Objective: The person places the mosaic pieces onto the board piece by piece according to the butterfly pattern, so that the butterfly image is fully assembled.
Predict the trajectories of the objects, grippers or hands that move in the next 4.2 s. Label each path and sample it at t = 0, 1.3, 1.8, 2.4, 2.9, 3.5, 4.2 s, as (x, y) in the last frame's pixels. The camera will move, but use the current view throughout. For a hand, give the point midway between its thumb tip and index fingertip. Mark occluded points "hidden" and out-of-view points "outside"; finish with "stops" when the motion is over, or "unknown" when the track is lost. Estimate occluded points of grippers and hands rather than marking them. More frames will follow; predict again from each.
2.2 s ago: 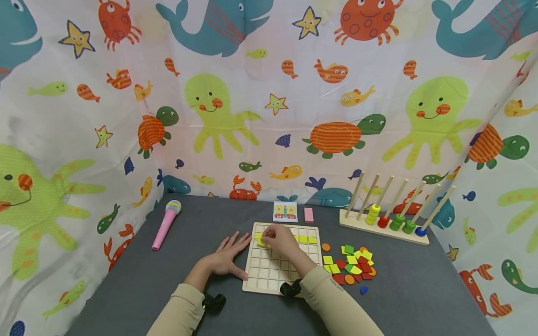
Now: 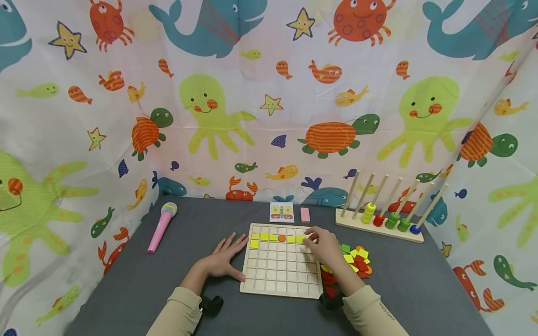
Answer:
orange round tile: hidden (322, 244) (295, 243) (270, 242) (263, 245) stops
right hand: (305, 236) (323, 244) (298, 239) (273, 239) (265, 242) (268, 240) (306, 249)

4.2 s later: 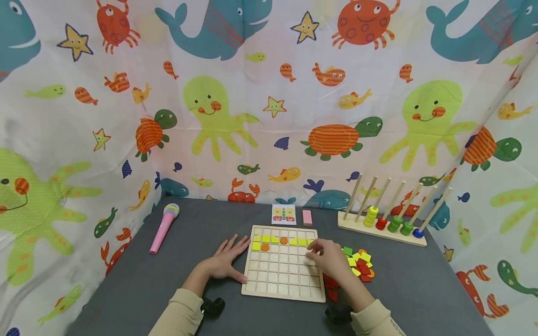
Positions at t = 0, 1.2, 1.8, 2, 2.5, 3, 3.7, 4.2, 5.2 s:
yellow square tile: hidden (328, 260) (304, 244) (289, 245) (277, 246) stops
right hand: (308, 251) (333, 258) (307, 240) (293, 241) (278, 242) (276, 245) (292, 239) (318, 239) (350, 249)

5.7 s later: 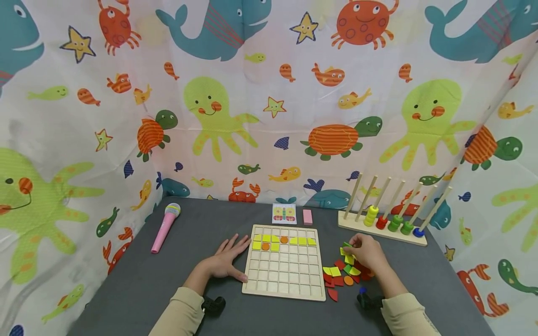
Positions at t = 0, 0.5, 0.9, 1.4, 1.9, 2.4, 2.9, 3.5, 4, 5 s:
green square tile: (346, 245) (316, 242) (295, 245) (285, 247) stops
yellow square tile: (343, 252) (343, 252) (343, 252) (343, 252) (343, 252) (343, 252) (344, 252) (344, 251) (343, 249) (303, 244)
right hand: (348, 246) (320, 238) (299, 240) (286, 243) (286, 244) (301, 237) (326, 241) (345, 249) (343, 249) (306, 241)

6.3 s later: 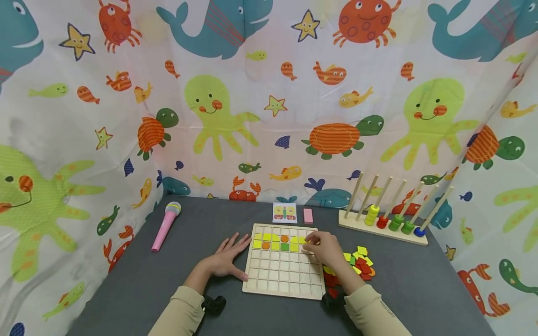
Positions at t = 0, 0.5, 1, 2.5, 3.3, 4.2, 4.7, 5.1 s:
orange round tile: (372, 273) hidden hidden (345, 244) (305, 247) stops
right hand: (306, 242) (334, 246) (362, 254) (346, 242) (308, 243) (316, 242) (339, 249) (346, 255)

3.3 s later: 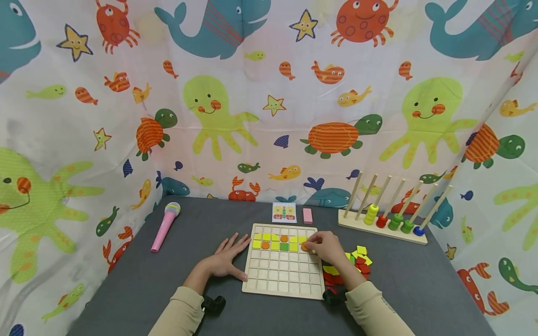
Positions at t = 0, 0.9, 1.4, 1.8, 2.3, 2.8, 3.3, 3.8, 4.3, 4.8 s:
yellow square tile: (345, 256) (345, 256) (345, 256) (345, 256) (341, 250) (316, 246) (312, 248) stops
right hand: (307, 243) (315, 242) (338, 249) (346, 254) (340, 251) (318, 241) (313, 243) (314, 244) (322, 246) (332, 259)

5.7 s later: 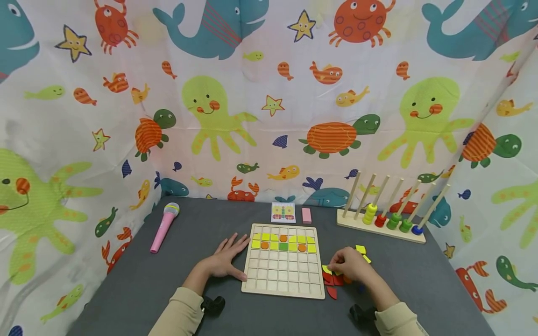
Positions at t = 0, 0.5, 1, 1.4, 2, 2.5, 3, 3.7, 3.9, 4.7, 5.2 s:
yellow quarter-circle tile: (326, 270) (318, 246) (291, 243) (269, 247) (254, 253) stops
yellow square tile: (335, 270) (335, 270) (335, 270) (335, 270) (335, 270) (335, 270) (335, 270) (335, 270) (335, 270) (337, 267) (318, 251)
right hand: (331, 267) (322, 243) (293, 240) (273, 244) (257, 249) (262, 246) (278, 239) (312, 245) (323, 251) (337, 261) (320, 249)

